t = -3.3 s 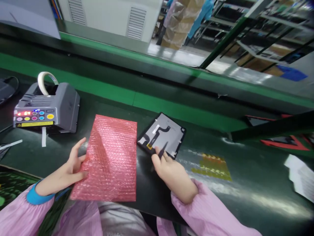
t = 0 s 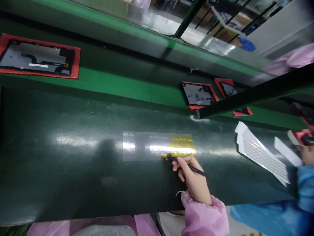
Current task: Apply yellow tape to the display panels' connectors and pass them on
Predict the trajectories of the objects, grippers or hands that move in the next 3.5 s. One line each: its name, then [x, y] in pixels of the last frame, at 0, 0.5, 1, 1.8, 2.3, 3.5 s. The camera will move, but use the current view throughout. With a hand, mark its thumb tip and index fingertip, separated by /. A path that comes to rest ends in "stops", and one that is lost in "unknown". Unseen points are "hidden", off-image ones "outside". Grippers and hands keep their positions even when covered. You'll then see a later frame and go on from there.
black tweezers: [189, 167] [188, 165] [195, 137] [211, 78] hidden [120, 147]
display panel with flex cable: [199, 94] [199, 94] [199, 94] [188, 42] hidden [92, 119]
red bubble-wrap bag: [201, 96] [201, 96] [201, 96] [172, 70] hidden [94, 123]
white tape strip: hidden hidden hidden [107, 102] [13, 59] [85, 180]
small yellow tape piece: [165, 157] [164, 157] hidden hidden hidden [94, 147]
right hand: [177, 157]/[179, 165] [176, 157]/[179, 165] [173, 117]/[173, 120] [196, 70]/[202, 71] unknown

